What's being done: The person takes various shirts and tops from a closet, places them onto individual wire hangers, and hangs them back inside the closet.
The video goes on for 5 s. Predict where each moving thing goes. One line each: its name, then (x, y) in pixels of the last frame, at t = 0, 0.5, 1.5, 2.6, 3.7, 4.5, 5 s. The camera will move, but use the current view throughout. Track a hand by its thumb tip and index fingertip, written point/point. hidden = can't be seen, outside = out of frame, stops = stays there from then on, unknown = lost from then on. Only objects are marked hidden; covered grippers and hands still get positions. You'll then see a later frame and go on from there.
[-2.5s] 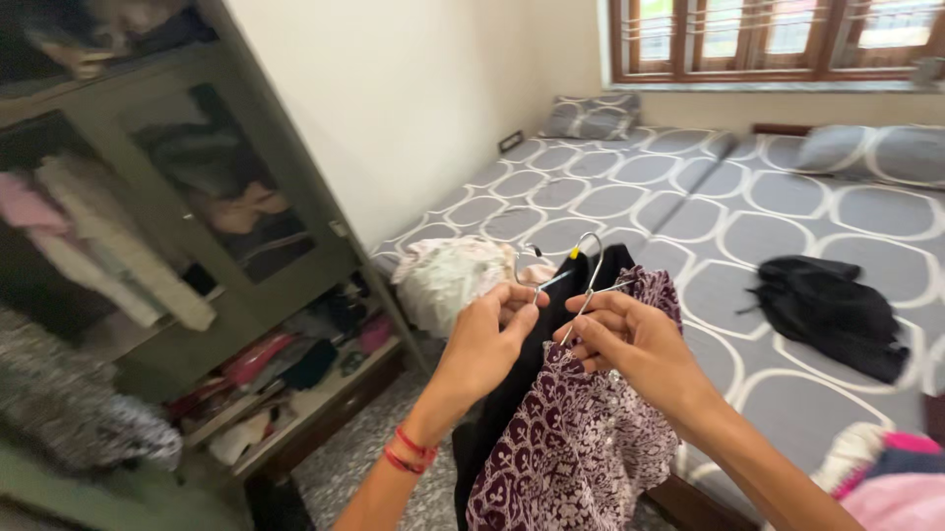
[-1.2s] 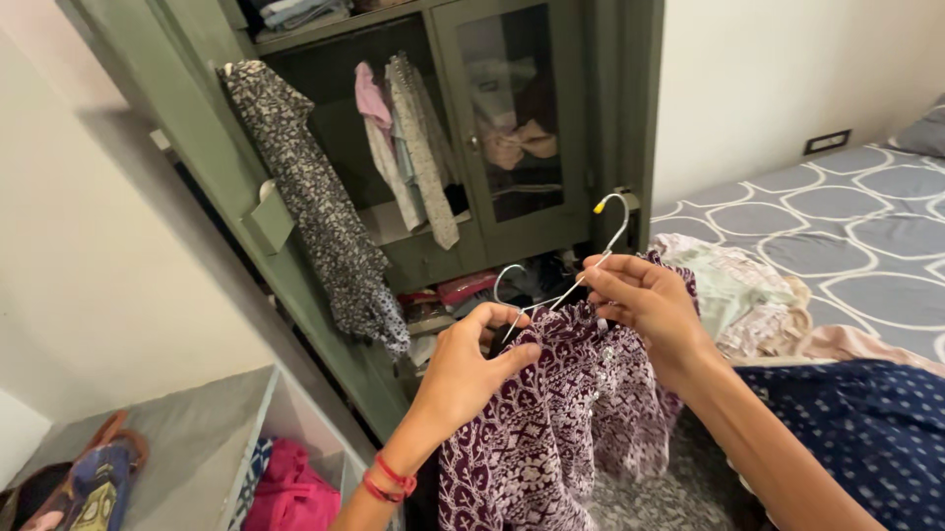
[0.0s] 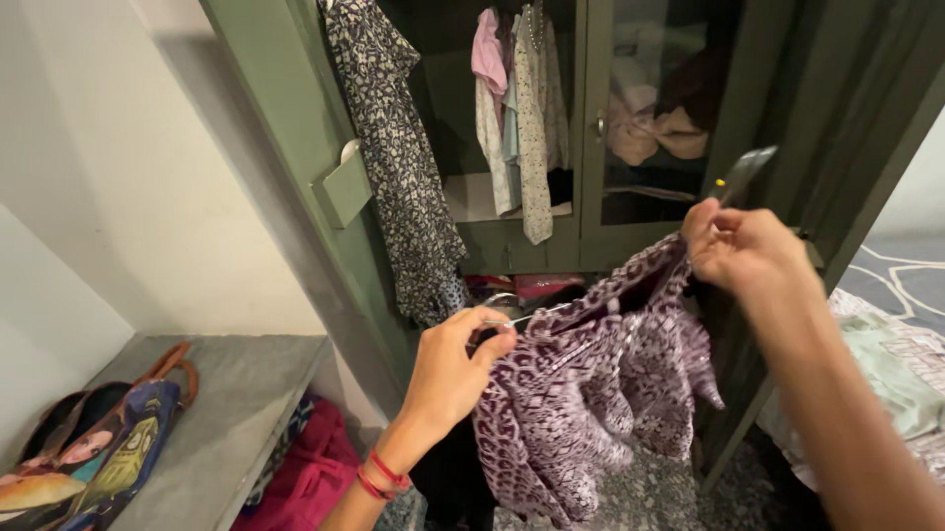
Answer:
purple patterned top: (591, 383) (484, 397) (502, 410) (502, 402) (504, 416) (513, 380) (557, 378)
yellow-tipped wire hanger: (709, 214) (662, 323) (733, 250) (704, 277) (619, 294) (516, 239) (516, 236)
black top on wire hanger: (450, 472) (331, 399) (595, 336) (581, 327) (590, 344) (367, 443) (428, 462)
left hand: (509, 333)/(502, 323) (436, 276)/(428, 274) (468, 251)/(456, 248) (483, 259)/(479, 246) (502, 278)/(497, 276) (408, 267)/(408, 261) (418, 279)/(419, 276)
right hand: (711, 204)/(706, 202) (670, 306)/(662, 329) (776, 211)/(756, 204) (722, 249)/(710, 236) (616, 291)/(603, 264) (653, 339)/(648, 300) (677, 276)/(682, 229)

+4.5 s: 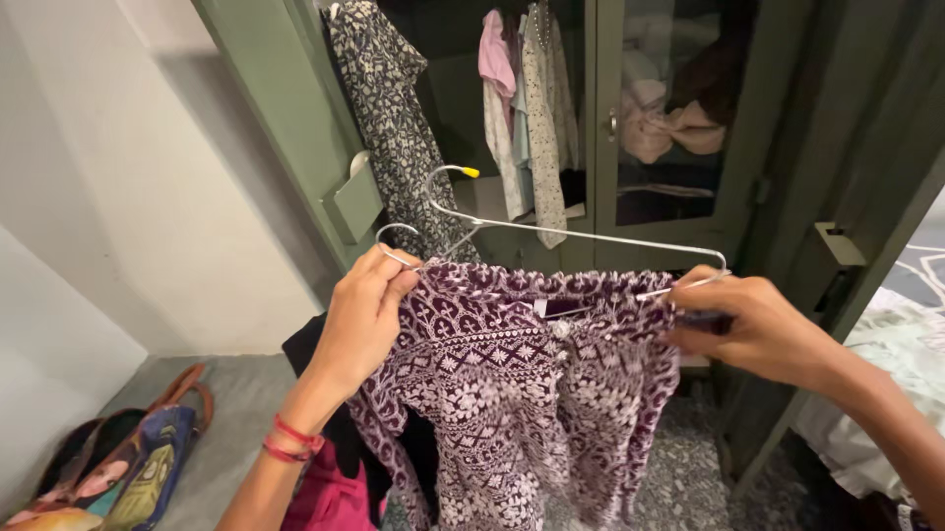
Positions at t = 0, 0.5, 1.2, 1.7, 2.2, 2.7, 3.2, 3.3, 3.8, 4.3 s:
purple patterned top: (524, 383) (569, 382) (527, 406) (558, 411) (571, 410) (589, 401) (594, 406) (600, 405) (613, 412) (648, 411)
yellow-tipped wire hanger: (524, 239) (524, 237) (500, 270) (534, 270) (565, 275) (599, 258) (634, 248) (640, 247) (685, 250) (693, 266)
black top on wire hanger: (376, 450) (438, 469) (393, 452) (437, 463) (461, 482) (475, 468) (491, 295) (489, 296) (599, 284) (537, 312)
left hand: (414, 270)/(414, 265) (424, 283)/(426, 279) (479, 291)/(478, 287) (526, 304)/(526, 293) (550, 310)/(541, 291) (477, 332)/(467, 318) (412, 351)/(432, 317) (409, 359)/(428, 321) (443, 328)/(435, 327) (501, 342)/(495, 334)
right hand: (669, 339)/(663, 299) (693, 275)/(698, 225) (714, 351)/(682, 344) (569, 287)/(566, 264) (589, 240)/(587, 271) (621, 211)/(621, 243) (667, 177)/(664, 222) (678, 175)/(673, 219) (723, 170)/(712, 215) (718, 197)/(712, 239)

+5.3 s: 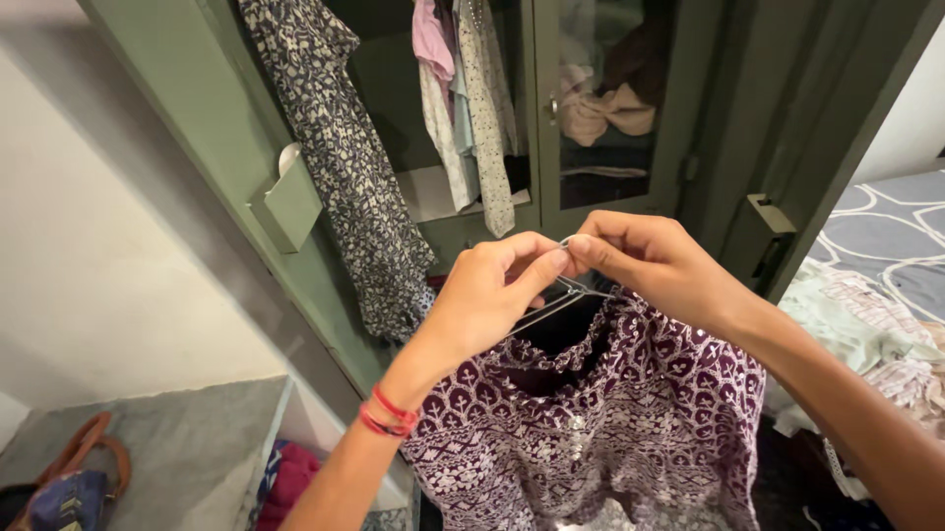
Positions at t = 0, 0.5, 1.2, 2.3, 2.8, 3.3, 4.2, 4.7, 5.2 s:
purple patterned top: (591, 420) (514, 364) (555, 194) (460, 13) (408, 24) (371, 13) (345, 32) (356, 26) (334, 37)
yellow-tipped wire hanger: (569, 292) (521, 247) (511, 146) (408, 26) outside hidden hidden hidden hidden
black top on wire hanger: (554, 322) (511, 267) (503, 164) (426, 114) (381, 110) (347, 89) hidden hidden hidden
pink striped top: (433, 41) (433, 41) (433, 41) (433, 41) (433, 41) (433, 41) (433, 41) (421, 43) (358, 45)
left hand: (561, 259)/(568, 265) (510, 207)/(518, 230) (501, 107)/(500, 128) outside outside outside (322, 12)/(319, 9) (329, 13)/(320, 7) (335, 13)/(326, 21)
right hand: (579, 244)/(572, 266) (614, 299)/(611, 264) (565, 167)/(554, 149) (416, 53)/(418, 28) (384, 19)/(387, 8) (343, 10)/(352, 2) (349, 17)/(346, 2) (415, 11)/(426, 4) (334, 7)/(341, 1)

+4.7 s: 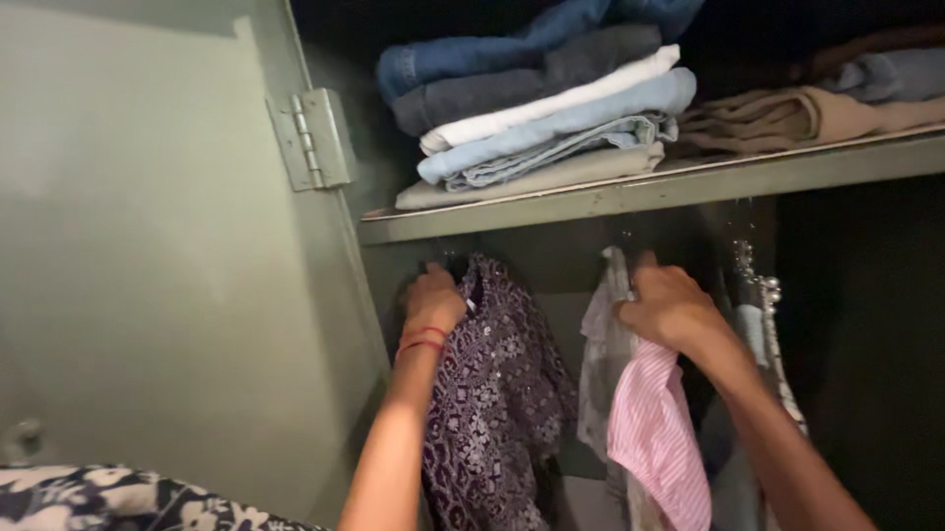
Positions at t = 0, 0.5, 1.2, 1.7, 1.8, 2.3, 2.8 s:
purple patterned top: (490, 398) (432, 432) outside stops
pink striped top: (657, 428) (491, 421) (452, 440) (556, 524) stops
white speckled top: (777, 354) (777, 354) (777, 354) outside outside outside outside
light blue top: (749, 339) (749, 339) (749, 339) outside outside outside outside
left hand: (447, 288)/(435, 277) (458, 286)/(443, 294) (546, 287)/(517, 273) (822, 351)/(752, 319) (790, 348)/(747, 324) (741, 347)/(716, 332) (513, 356)/(501, 330)
right hand: (624, 312)/(646, 291) (453, 300)/(469, 283) (566, 344)/(554, 287) outside outside outside/(935, 444) (683, 415)/(663, 385)

